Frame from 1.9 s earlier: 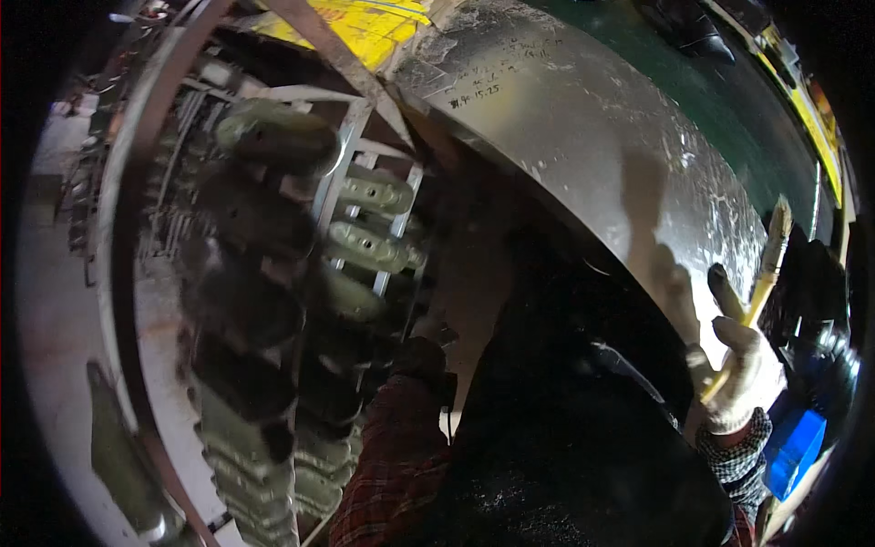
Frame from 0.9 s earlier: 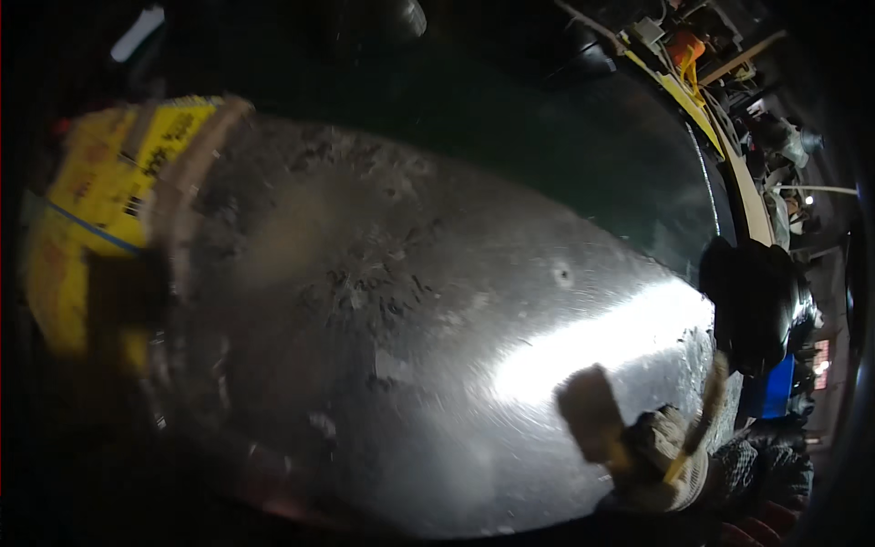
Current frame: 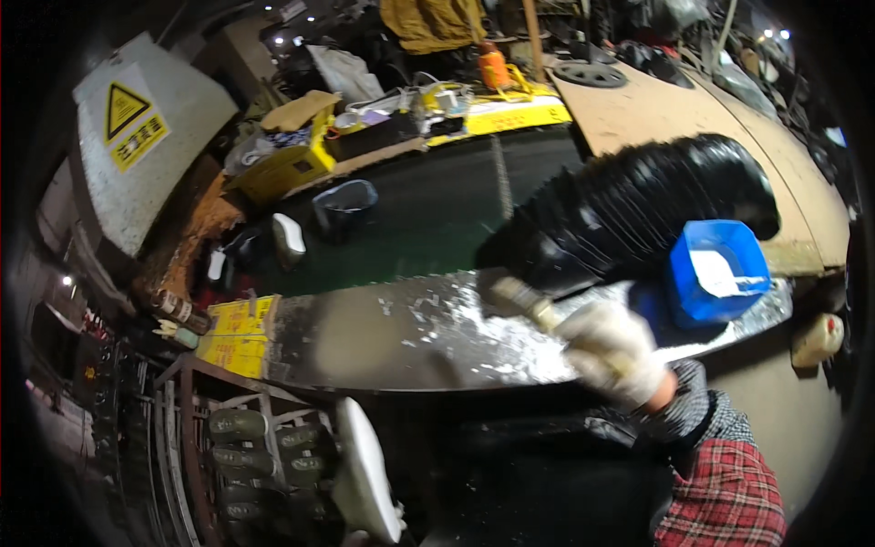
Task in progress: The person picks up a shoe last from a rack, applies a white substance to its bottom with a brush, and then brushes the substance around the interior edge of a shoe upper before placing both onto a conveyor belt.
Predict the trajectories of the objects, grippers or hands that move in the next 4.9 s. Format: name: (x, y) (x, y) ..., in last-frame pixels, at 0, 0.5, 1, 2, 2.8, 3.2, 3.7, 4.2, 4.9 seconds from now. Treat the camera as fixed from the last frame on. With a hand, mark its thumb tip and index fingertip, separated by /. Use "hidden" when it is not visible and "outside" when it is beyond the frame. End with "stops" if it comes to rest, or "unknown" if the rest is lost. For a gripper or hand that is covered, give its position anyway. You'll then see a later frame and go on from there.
wooden-handled glue brush: (540, 312) (736, 270) (533, 382) (504, 472) (558, 350) (712, 188) (726, 176) (765, 323) (749, 374)
green shoe last with white sole: (364, 472) (457, 370) (460, 395) (472, 388) (424, 363) (307, 228) stops
left hand: (342, 520)/(374, 487) (431, 405)/(489, 402) (416, 433)/(476, 412) (428, 422)/(473, 405) (375, 393)/(437, 399) (435, 323)/(449, 296) (733, 151)/(745, 160) (476, 266)/(486, 264) (401, 457)/(414, 462)
right hand: (569, 360)/(565, 333) (736, 247)/(738, 253) (559, 401)/(548, 371) (539, 476)/(520, 460) (585, 372)/(572, 347) (723, 223)/(721, 193) (739, 206)/(734, 176) (764, 361)/(773, 331) (755, 407)/(763, 382)

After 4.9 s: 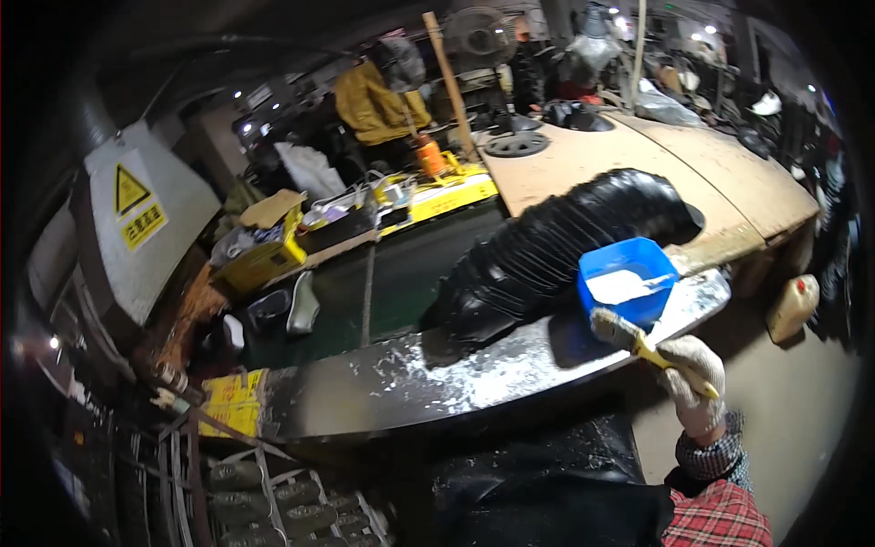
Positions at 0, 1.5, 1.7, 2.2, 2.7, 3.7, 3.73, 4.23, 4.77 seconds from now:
wooden-handled glue brush: (645, 351) (483, 345) (539, 362) (615, 368) (670, 308) (672, 275) (672, 273) (665, 285) (671, 279)
black leather shoe upper: hidden hidden (471, 320) (471, 320) (472, 319) (390, 386) (391, 388) (385, 395) (394, 393)
left hand: (383, 500)/(396, 504) (423, 508)/(427, 510) (379, 508)/(379, 506) (374, 372)/(360, 348) (444, 313)/(445, 312) (362, 386)/(344, 360) (365, 389)/(344, 358) (361, 406)/(354, 389) (371, 407)/(362, 389)
right hand: (664, 376)/(662, 354) (500, 362)/(496, 340) (564, 382)/(560, 355) (641, 380)/(633, 354) (690, 325)/(686, 308) (676, 277)/(677, 266) (680, 274)/(680, 264) (678, 289)/(676, 283) (693, 285)/(687, 280)

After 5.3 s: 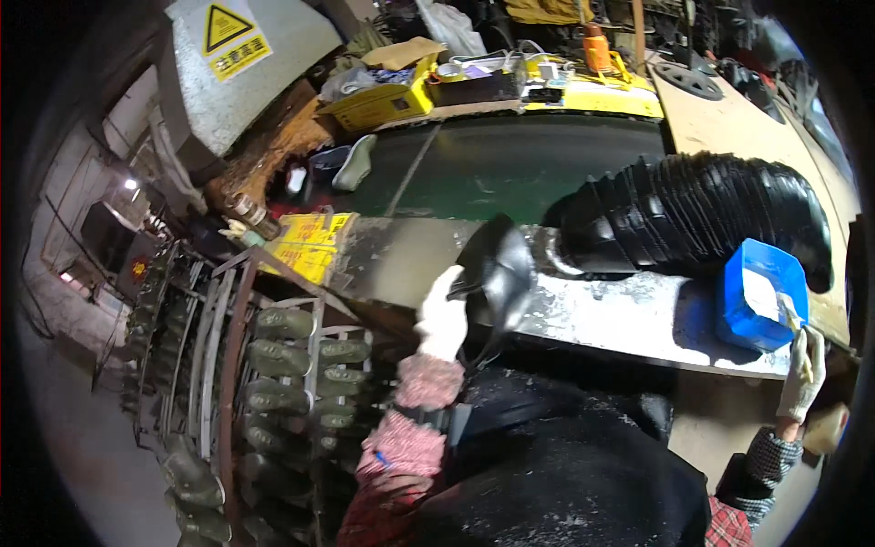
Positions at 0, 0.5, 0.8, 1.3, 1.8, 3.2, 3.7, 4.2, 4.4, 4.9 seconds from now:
wooden-handled glue brush: (797, 328) (629, 276) (604, 254) (501, 321) (642, 331) (616, 324) (582, 343) (588, 358) (609, 369) (805, 234)
black leather shoe upper: (494, 284) (536, 330) (515, 317) (537, 278) (540, 285) (352, 172) stops
green shoe last with white sole: hidden hidden hidden hidden hidden hidden hidden (171, 458) (194, 461) (407, 318)
left hand: (460, 296)/(452, 269) (519, 343)/(530, 330) (521, 341)/(536, 332) (533, 324)/(548, 317) (525, 290)/(536, 297) (431, 203)/(415, 205) (196, 468)/(192, 454) (181, 432)/(146, 449) (181, 446)/(170, 456) (337, 375)/(385, 346)
right hand: (803, 336)/(801, 331) (645, 317)/(644, 283) (623, 280)/(620, 260) (521, 349)/(507, 319) (656, 343)/(651, 333) (644, 338)/(643, 327) (611, 334)/(609, 334) (623, 353)/(615, 351) (641, 363)/(632, 367) (818, 256)/(812, 249)

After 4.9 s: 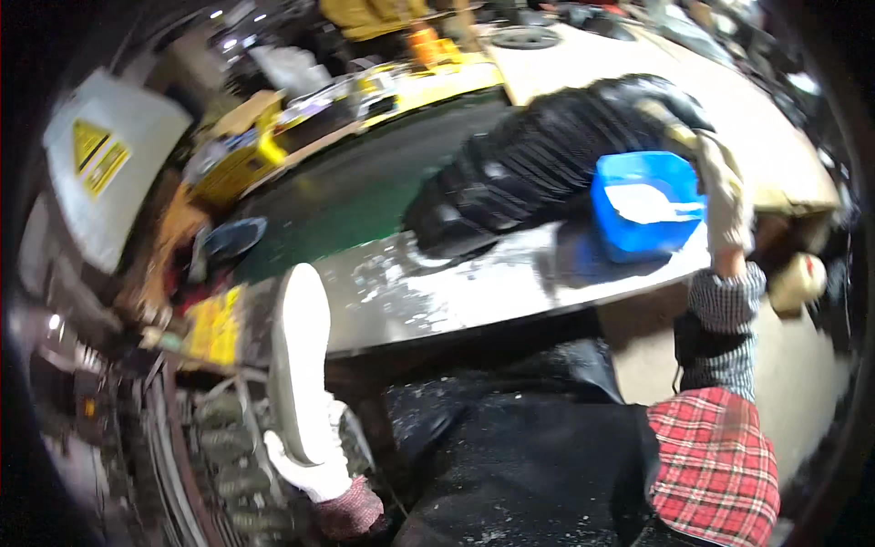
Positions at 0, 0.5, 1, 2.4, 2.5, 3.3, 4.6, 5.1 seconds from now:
wooden-handled glue brush: (680, 133) (697, 207) (428, 323) (419, 320) (444, 308) (689, 186) (343, 368) (489, 365)
green shoe last with white sole: (304, 362) (407, 354) (422, 360) (397, 353) (359, 318) (240, 235) stops
black leather shoe upper: hidden hidden (407, 238) (407, 238) (407, 238) (388, 283) (386, 273) (409, 300)
left hand: (265, 433)/(296, 393) (378, 393)/(435, 391) (395, 398)/(433, 377) (356, 388)/(400, 370) (323, 354)/(360, 342) (353, 310)/(357, 283) (403, 338)/(411, 330) (400, 325)/(406, 315)
right hand: (703, 147)/(695, 144) (720, 190)/(714, 195) (456, 311)/(445, 306) (455, 330)/(434, 315) (473, 335)/(456, 317) (678, 176)/(684, 184) (351, 381)/(336, 345) (516, 343)/(510, 319)

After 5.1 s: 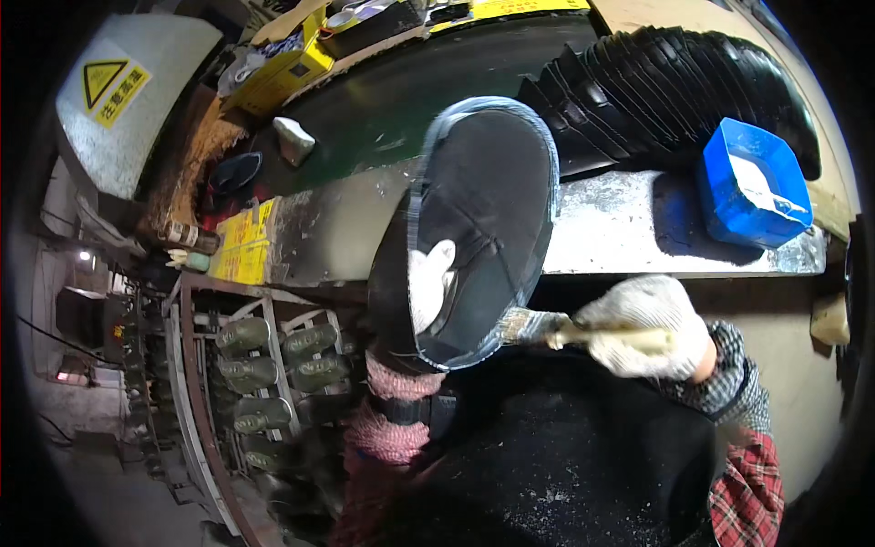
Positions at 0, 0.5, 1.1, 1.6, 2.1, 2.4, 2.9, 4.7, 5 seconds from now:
wooden-handled glue brush: (567, 332) (533, 316) (603, 245) (537, 261) (532, 291) (743, 123) (801, 202) (449, 269) (417, 225)
black leather shoe upper: (468, 232) (421, 236) (379, 135) (260, 157) stops
green shoe last with white sole: hidden hidden hidden outside (206, 540) (252, 318) (458, 274) (390, 231) (363, 158)
left hand: (453, 263)/(461, 250) (447, 266)/(447, 238) (417, 158)/(411, 156) (197, 486)/(191, 481) outside/(211, 543) (237, 428)/(257, 375) (404, 326)/(463, 318) (360, 261)/(414, 259) (344, 187)/(359, 185)
right hand: (606, 311)/(599, 277) (565, 340)/(550, 316) (648, 230)/(630, 232) (575, 242)/(566, 242) (561, 256)/(555, 264) (765, 154)/(751, 150) (813, 195)/(808, 198) (466, 289)/(459, 287) (442, 251)/(416, 240)

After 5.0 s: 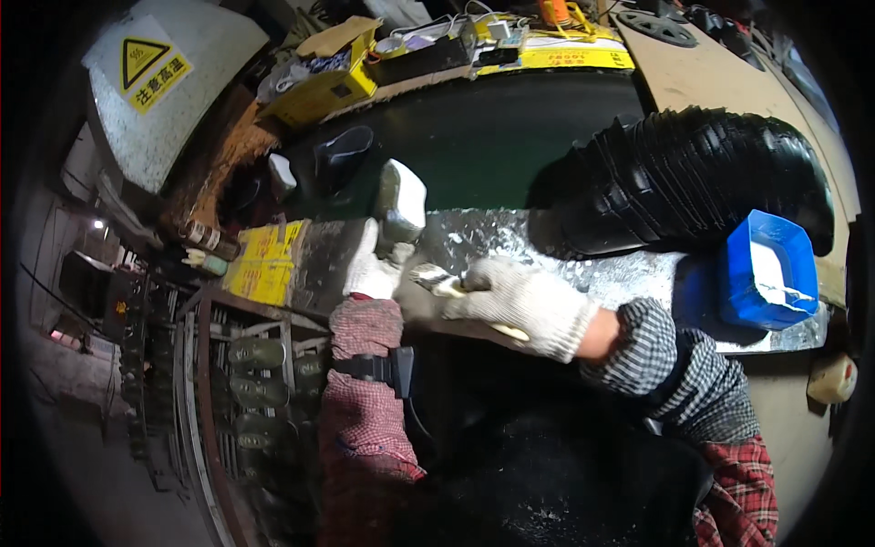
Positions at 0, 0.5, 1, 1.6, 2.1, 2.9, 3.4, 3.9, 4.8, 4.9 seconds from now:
wooden-handled glue brush: (458, 294) (692, 302) (813, 283) (493, 236) (396, 368) (627, 247) (614, 333) (521, 405) (525, 394) (533, 390)
green shoe last with white sole: (401, 202) (350, 160) stops
black leather shoe upper: (571, 222) (581, 219) (383, 330) (428, 335) (479, 280) (467, 313) (386, 167) stops
pair of green shoe lasts: hidden hidden hidden hidden hidden hidden hidden outside (209, 542) (199, 510)
left hand: (378, 228)/(392, 228) (569, 201)/(558, 225) (346, 343)/(359, 322) (435, 356)/(417, 330) (497, 336)/(498, 337) (458, 341)/(470, 331) (421, 206)/(420, 212) outside outside (191, 532)/(184, 533)
right hand: (479, 322)/(456, 309) (707, 349)/(707, 322) (811, 278)/(809, 275) (522, 262)/(517, 241) (411, 384)/(410, 347) (647, 282)/(637, 253) (633, 349)/(632, 328) (540, 413)/(534, 393) (552, 396)/(546, 383) (553, 393)/(546, 380)

